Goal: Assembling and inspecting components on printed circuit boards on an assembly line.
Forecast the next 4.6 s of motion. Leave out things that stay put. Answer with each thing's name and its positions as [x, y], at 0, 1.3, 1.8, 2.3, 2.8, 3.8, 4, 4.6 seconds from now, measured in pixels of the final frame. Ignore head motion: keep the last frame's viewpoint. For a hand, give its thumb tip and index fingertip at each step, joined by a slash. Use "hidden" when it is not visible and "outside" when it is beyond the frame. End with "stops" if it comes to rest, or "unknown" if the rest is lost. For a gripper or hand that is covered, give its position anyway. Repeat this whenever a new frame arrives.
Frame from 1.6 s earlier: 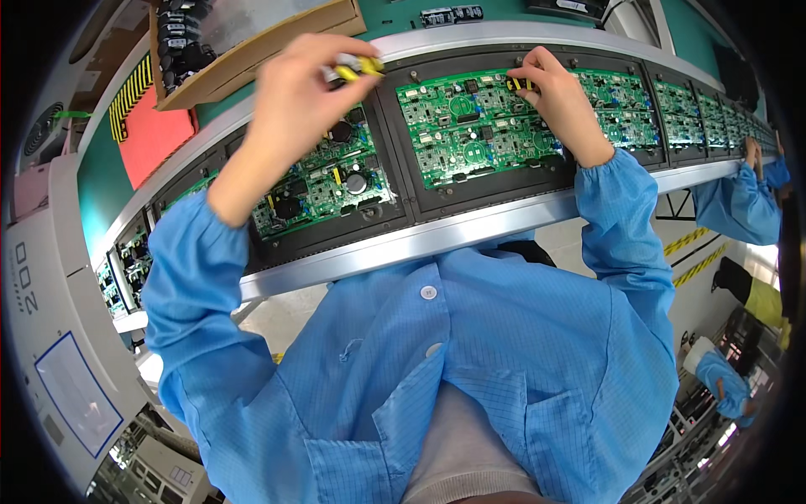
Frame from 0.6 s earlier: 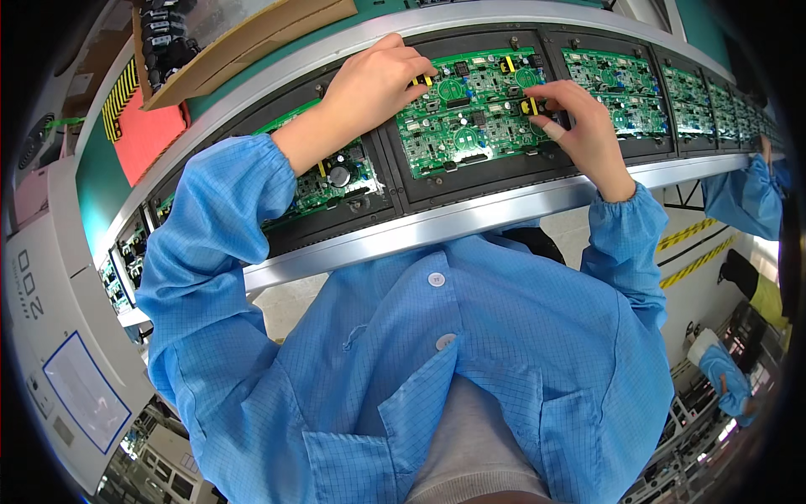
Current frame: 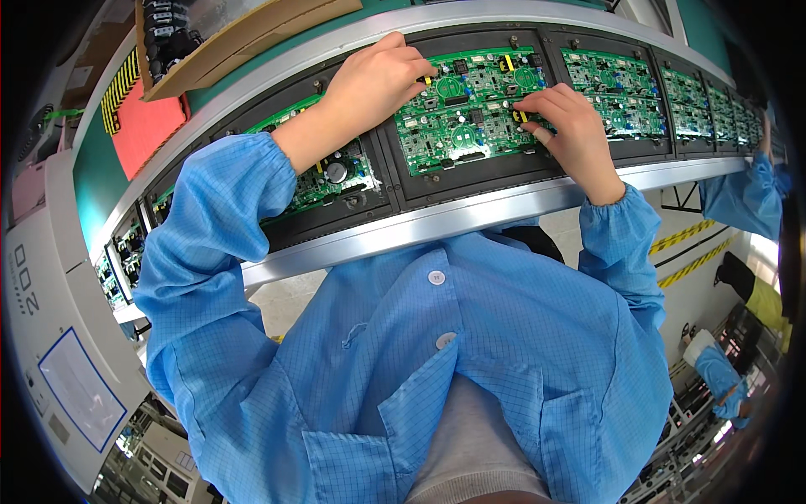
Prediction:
left hand: [422, 86]/[429, 73] [434, 137]/[446, 126] [432, 133]/[442, 128] [426, 131]/[442, 125] unknown
right hand: [530, 125]/[523, 106] [529, 123]/[526, 106] [530, 123]/[526, 106] [528, 122]/[523, 105] [533, 120]/[527, 104] [205, 37]/[219, 14] [207, 7]/outside [557, 85]/[539, 59]

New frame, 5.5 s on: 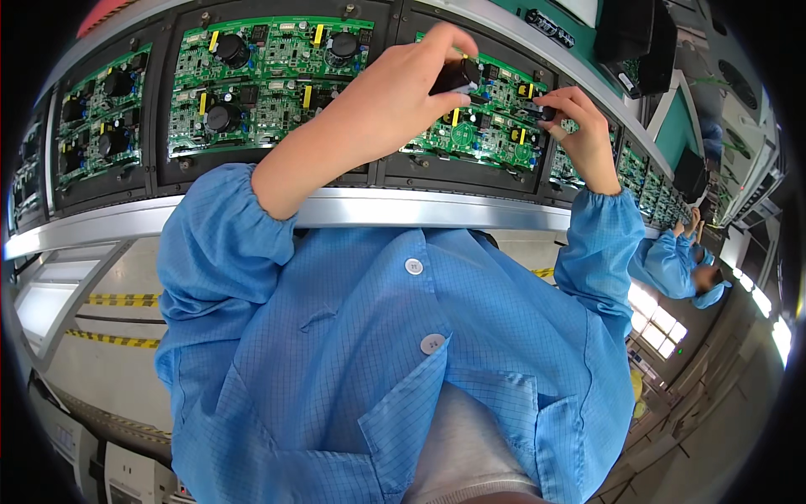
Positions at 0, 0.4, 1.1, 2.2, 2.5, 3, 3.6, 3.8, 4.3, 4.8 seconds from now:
black cylindrical capacitor: [456, 78] [486, 96] [555, 156] [537, 155] stops
black cylindrical capacitor: hidden hidden hidden [474, 76] [470, 74] [473, 73] [458, 70] [469, 73] stops
left hand: [464, 93]/[478, 52] [480, 111]/[484, 76] unknown
right hand: [547, 128]/[540, 101] [540, 122]/[550, 76] [539, 168]/[549, 147] [522, 165]/[522, 140] [522, 165]/[522, 140] [521, 165]/[522, 141] [495, 160]/[501, 137] [489, 153]/[497, 127] [515, 153]/[529, 142] [518, 161]/[528, 152]

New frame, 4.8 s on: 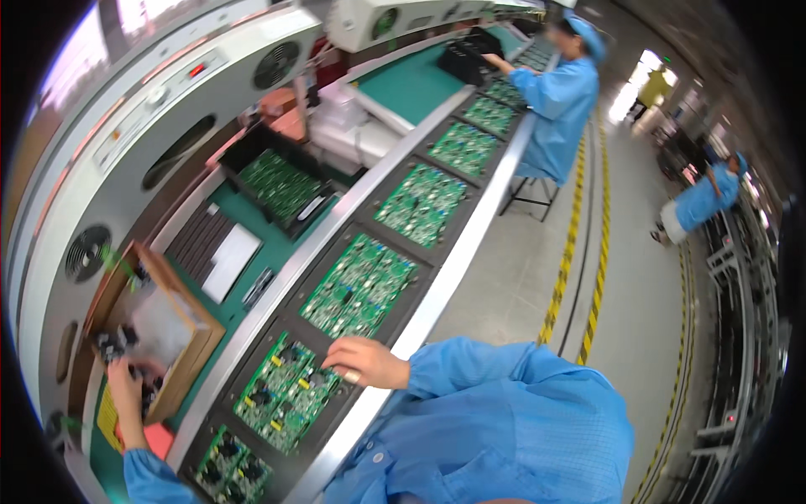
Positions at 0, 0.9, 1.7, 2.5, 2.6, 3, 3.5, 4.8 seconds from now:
black cylindrical capacitor: hidden [270, 429] [287, 423] [281, 431] [281, 430] hidden hidden hidden
left hand: [135, 379]/[129, 365] [279, 431]/[269, 414] [296, 432]/[283, 416] [286, 444]/[276, 425] [285, 442]/[276, 423] [276, 380]/[263, 356] [297, 355]/[282, 337] [292, 336]/[285, 331]
right hand: [337, 370]/[328, 365] [276, 311]/[263, 307] [285, 319]/[275, 317] [281, 339]/[278, 335] [282, 339]/[278, 336] [276, 353]/[269, 351] [278, 353]/[265, 348] [265, 346]/[256, 347]

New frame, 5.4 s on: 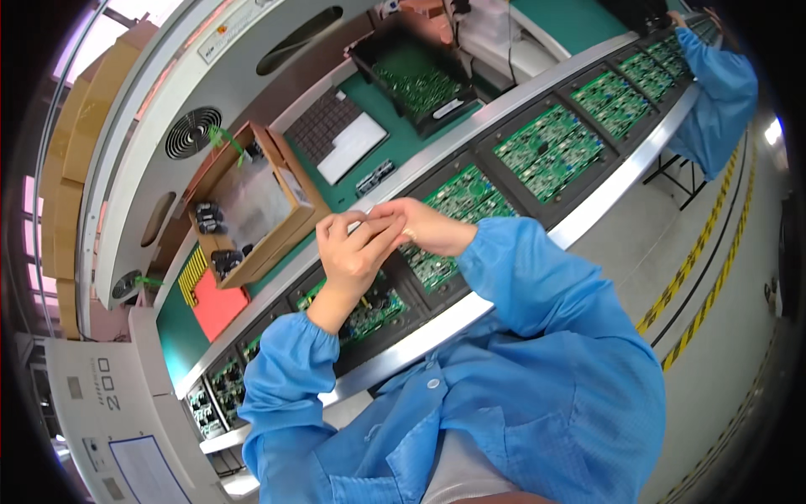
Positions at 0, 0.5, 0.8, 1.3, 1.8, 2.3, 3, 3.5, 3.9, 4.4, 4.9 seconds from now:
left hand: [401, 240]/[400, 221] [397, 228]/[395, 210] [393, 140]/[397, 131] [403, 87]/[404, 86] [421, 94]/[421, 97] [423, 64]/[424, 62] [401, 254]/[399, 248] [413, 270]/[419, 263] [419, 269]/[429, 261] stops
right hand: [380, 241]/[362, 225] [383, 221]/[370, 222] [422, 162]/[418, 160] [437, 93]/[436, 92] [436, 82]/[434, 79] [496, 167]/[489, 158] [497, 217]/[493, 206] [494, 217]/[492, 207] [489, 219]/[487, 214] [487, 223]/[485, 213] [489, 185]/[481, 174]

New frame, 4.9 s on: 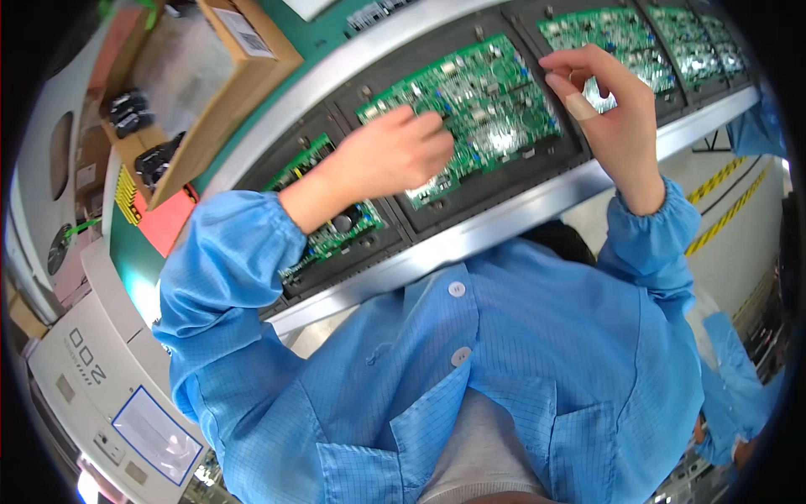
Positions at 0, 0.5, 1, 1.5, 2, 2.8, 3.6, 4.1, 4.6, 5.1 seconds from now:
small black rectangular component: hidden hidden hidden [420, 8] [433, 81] [450, 94] [426, 82] hidden hidden hidden
small black rectangular component: hidden outside outside [531, 30] [514, 45] hidden hidden hidden hidden hidden
left hand: [426, 160]/[427, 157] outside outside [407, 16]/outside [431, 83]/[436, 67] [449, 117]/[456, 93] [453, 139]/[458, 138] [185, 198]/[182, 187] [138, 204]/[130, 197] [143, 202]/[136, 196]
right hand: [557, 78]/[550, 59] outside outside [531, 41]/[514, 23] [532, 51]/[513, 30] [556, 103]/[547, 90] [554, 105]/[544, 92] [524, 85]/[506, 76] [165, 228]/[154, 229] [153, 188]/[144, 187]

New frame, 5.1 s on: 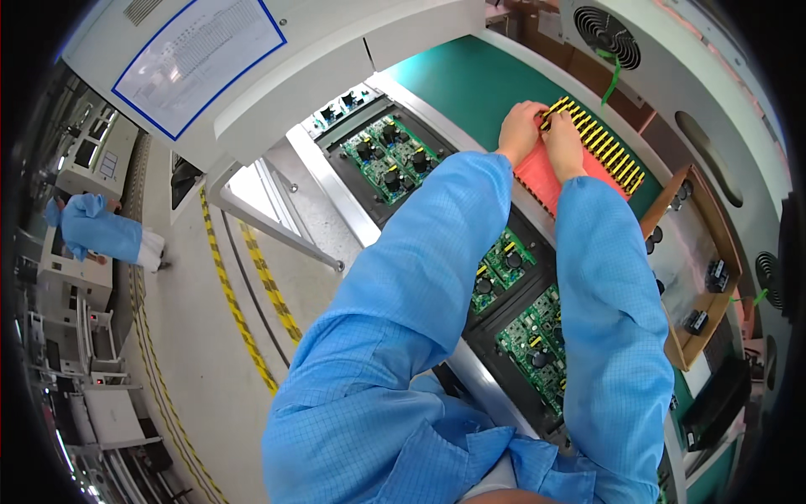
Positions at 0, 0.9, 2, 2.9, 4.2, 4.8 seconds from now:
yellow and black transformer: hidden [665, 430] [631, 429] stops
yellow and black transformer: hidden [665, 434] [630, 432] [631, 434] [606, 448] [610, 452]
yellow and black transformer: hidden hidden [634, 306] [650, 364] [617, 399] [617, 399]
yellow and black transformer: hidden hidden [632, 298] [649, 359] [606, 399] [578, 414]
left hand: [539, 117]/[546, 109] [532, 112]/[539, 104] [628, 303]/[647, 294] [641, 366]/[660, 362] [599, 405]/[610, 401] [574, 413]/[586, 415]
right hand: [547, 130]/[548, 119] [653, 430]/[668, 424] [619, 430]/[633, 424] [622, 431]/[634, 423] [598, 450]/[608, 445] [612, 454]/[619, 452]

